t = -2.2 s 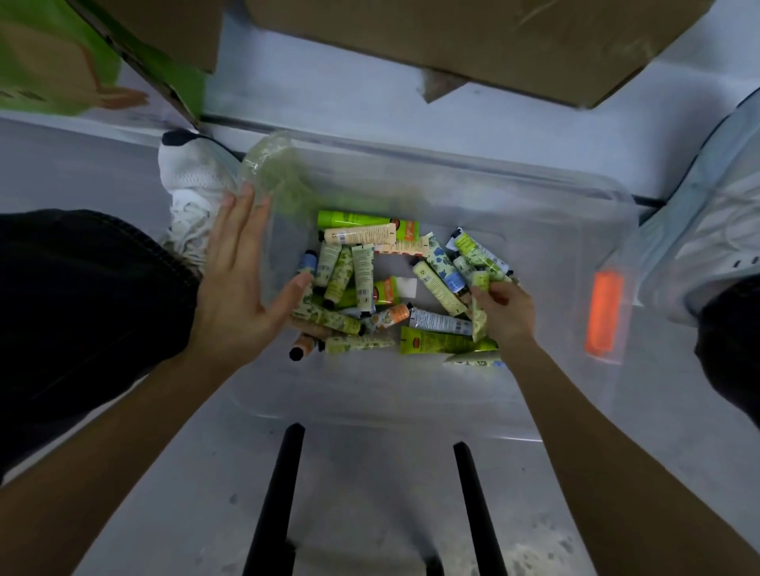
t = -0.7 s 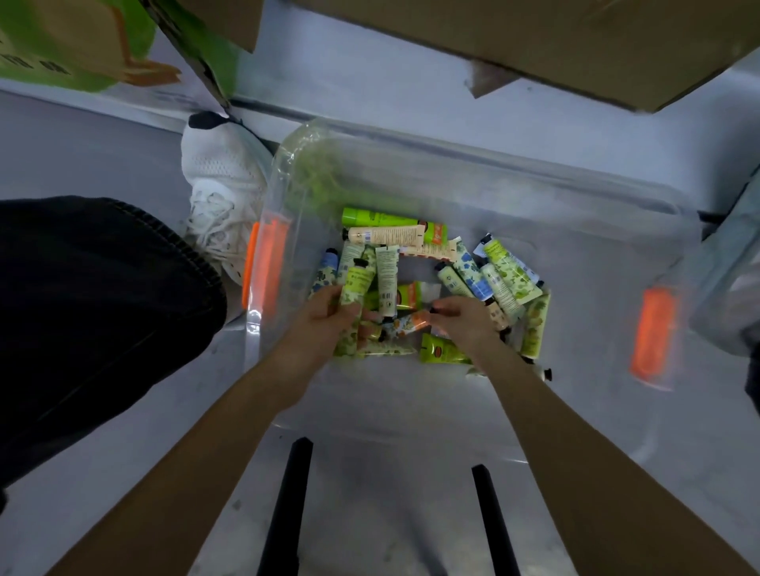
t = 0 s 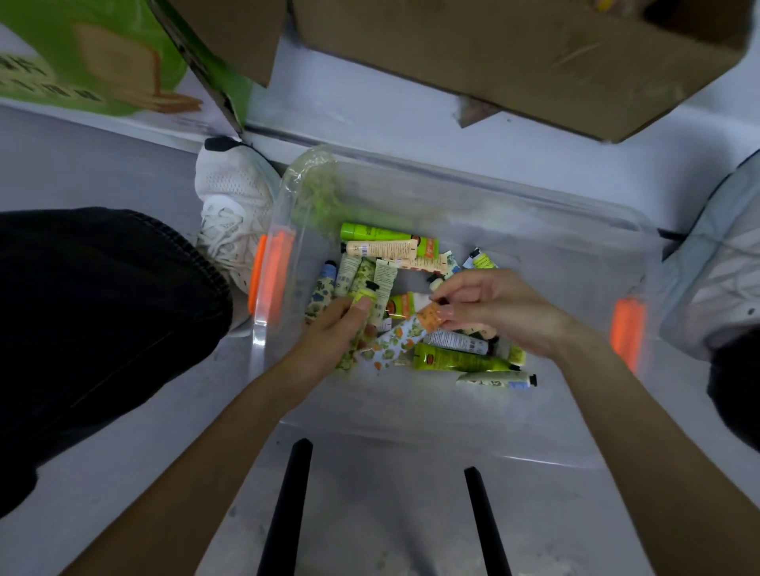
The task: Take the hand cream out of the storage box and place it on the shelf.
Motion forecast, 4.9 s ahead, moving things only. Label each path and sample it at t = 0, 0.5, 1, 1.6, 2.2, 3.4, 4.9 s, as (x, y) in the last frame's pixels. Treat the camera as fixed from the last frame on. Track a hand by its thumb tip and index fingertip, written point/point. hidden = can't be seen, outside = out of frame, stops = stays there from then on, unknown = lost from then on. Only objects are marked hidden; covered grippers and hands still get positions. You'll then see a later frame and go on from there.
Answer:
green fruit-print hand cream tube: (359, 318) hidden hidden (340, 316) (346, 371) (339, 353) hidden
orange-print light blue hand cream tube: (404, 335) (331, 294) (329, 301) (354, 300) (362, 315) (335, 301) hidden
blue-flower pale green hand cream tube: (384, 289) (384, 289) (384, 288) (422, 295) (384, 319) (364, 293) hidden
pineapple-print hand cream tube: (438, 286) (438, 286) (438, 286) hidden hidden (449, 305) hidden
left hand: (365, 293)/(373, 296) (345, 287)/(347, 295) (349, 301)/(346, 296) (384, 323)/(376, 300) (390, 339)/(394, 317) (371, 311)/(368, 302) unknown
right hand: (439, 317)/(431, 302) (422, 303)/(421, 299) (374, 284)/(382, 299) (433, 278)/(423, 290) (405, 303)/(401, 310) (462, 315)/(467, 313) unknown

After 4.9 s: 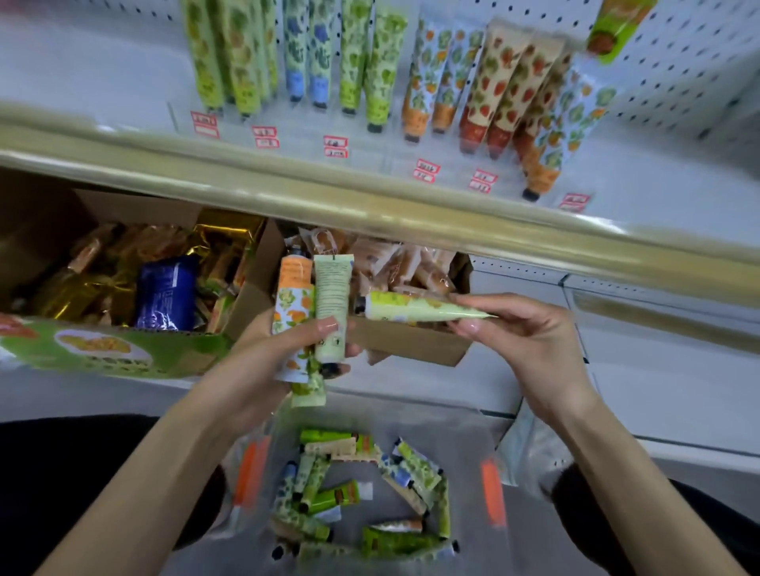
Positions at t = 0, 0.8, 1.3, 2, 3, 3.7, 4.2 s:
green fruit-print hand cream tube: (309, 374) (265, 306) (145, 204) (107, 170) (91, 142) (81, 132) (259, 178)
orange-print light blue hand cream tube: (292, 314) (236, 222) (64, 121) (37, 94) (47, 111) (39, 108) (226, 160)
blue-flower pale green hand cream tube: (331, 311) (282, 229) (123, 113) (92, 86) (117, 101) (132, 105) (307, 143)
pineapple-print hand cream tube: (422, 309) (390, 214) (215, 54) outside (174, 40) (179, 32) (179, 32)
left hand: (337, 325)/(346, 304) (308, 238)/(314, 227) (150, 120)/(146, 102) (90, 84)/(125, 80) (107, 101)/(129, 94) (113, 131)/(143, 87) (284, 168)/(328, 170)
right hand: (461, 326)/(456, 299) (432, 225)/(418, 181) (264, 9)/(278, 26) outside outside outside/(163, 7) (301, 52)/(298, 77)

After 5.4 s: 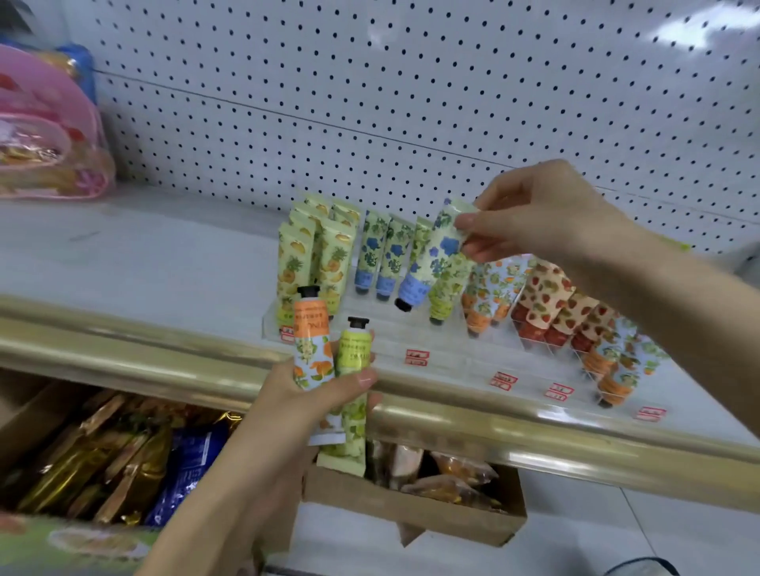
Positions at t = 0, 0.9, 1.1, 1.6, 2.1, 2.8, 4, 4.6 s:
green fruit-print hand cream tube: (350, 395) (290, 381) (293, 383) (307, 381) (383, 408) (439, 389) (428, 387) (432, 268)
orange-print light blue hand cream tube: (316, 362) (233, 361) (237, 363) (252, 361) (340, 379) (353, 367) (369, 373) (342, 367)
blue-flower pale green hand cream tube: (433, 255) (368, 264) stops
left hand: (391, 387)/(381, 344) (296, 385)/(310, 331) (305, 390)/(313, 332) (326, 372)/(318, 333) (408, 407)/(417, 377) (413, 378)/(405, 368) (424, 402)/(427, 384) (353, 334)/(358, 357)
right hand: (455, 223)/(469, 231) (383, 241)/(394, 242) (383, 241)/(394, 242) (393, 225)/(393, 228) (384, 354)/(382, 342) (473, 428)/(468, 410) (438, 342)/(456, 342) (444, 227)/(457, 233)

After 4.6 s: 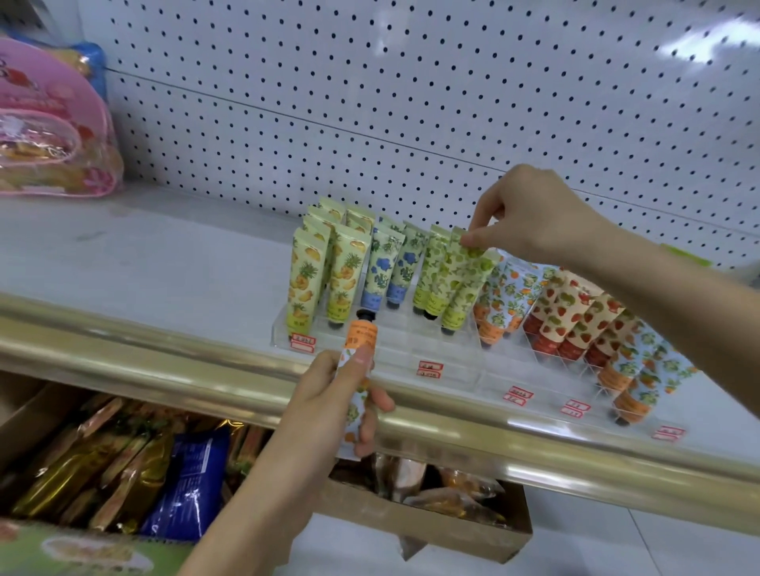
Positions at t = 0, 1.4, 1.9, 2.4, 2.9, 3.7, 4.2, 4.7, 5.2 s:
green fruit-print hand cream tube: (446, 277) (427, 286) stops
orange-print light blue hand cream tube: (355, 378) (369, 370) (390, 354) (487, 353) (553, 309) (530, 304) (525, 309) (526, 309) (503, 306)
left hand: (367, 345)/(371, 368) (371, 351)/(389, 335) (394, 361)/(383, 335) (494, 394)/(494, 375) (518, 415)/(491, 372) (511, 423)/(486, 383) (509, 422)/(486, 381) (511, 421)/(486, 381) (522, 528)/(479, 433)
right hand: (461, 236)/(475, 242) (436, 257)/(440, 261) (427, 389)/(434, 393) (554, 360)/(540, 352) (587, 285)/(596, 284) (550, 280)/(567, 279) (549, 282)/(559, 282) (556, 282)/(561, 270) (571, 431)/(551, 327)

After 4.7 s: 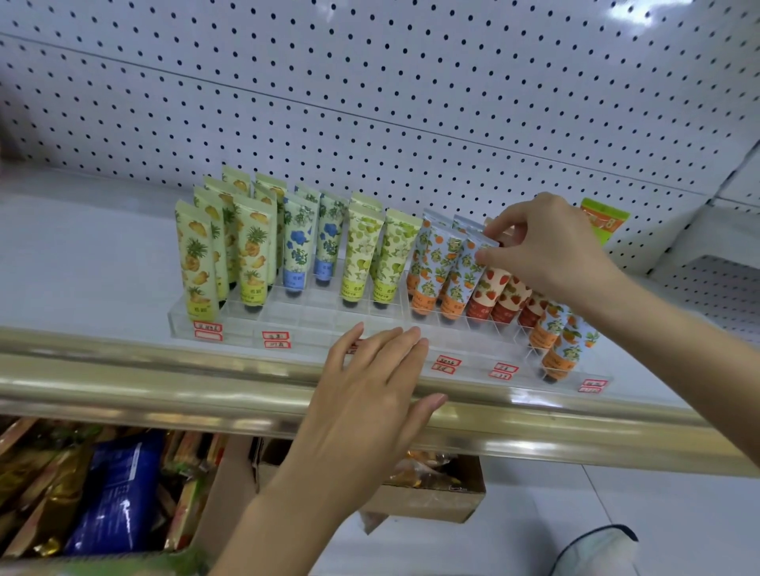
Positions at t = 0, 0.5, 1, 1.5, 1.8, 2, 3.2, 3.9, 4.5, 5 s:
left hand: (435, 391)/(416, 353) (443, 499)/(405, 407) outside outside outside outside outside outside outside outside
right hand: (481, 244)/(487, 231) (488, 396)/(468, 290) outside outside outside outside outside outside outside outside

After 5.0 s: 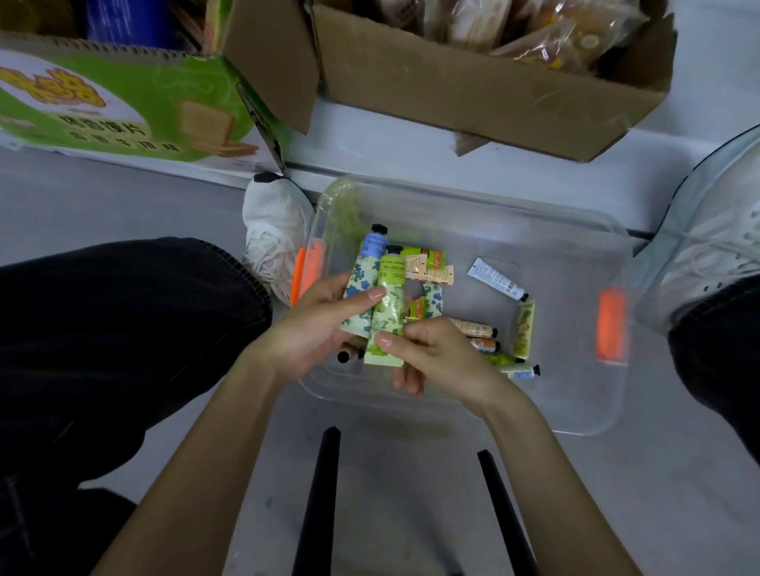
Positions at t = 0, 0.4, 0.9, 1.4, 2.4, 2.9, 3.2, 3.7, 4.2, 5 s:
blue-flower pale green hand cream tube: (363, 280) (313, 260) (275, 259) (271, 262) (294, 252) (372, 158) (499, 102) (610, 146) hidden hidden
green fruit-print hand cream tube: (388, 306) (340, 285) (305, 275) (302, 278) (323, 272) (398, 217) (510, 195) (607, 211) outside hidden
green fruit-print hand cream tube: (370, 330) (370, 330) (370, 330) (365, 334) (401, 324) (541, 305) (692, 255) hidden hidden hidden
light blue hand cream tube: (391, 327) (391, 327) (391, 327) (391, 327) (425, 319) (516, 266) (613, 192) (750, 216) outside hidden
left hand: (385, 293)/(403, 286) (347, 280)/(355, 259) (305, 270)/(316, 249) (301, 272)/(311, 252) (329, 267)/(338, 258) (429, 178)/(438, 184) (588, 155)/(595, 141) (738, 219)/(689, 186) unknown
right hand: (375, 335)/(395, 365) (409, 320)/(407, 327) (387, 334)/(396, 342) (377, 340)/(397, 333) (418, 326)/(417, 314) (589, 269)/(543, 242) outside/(646, 149) unknown

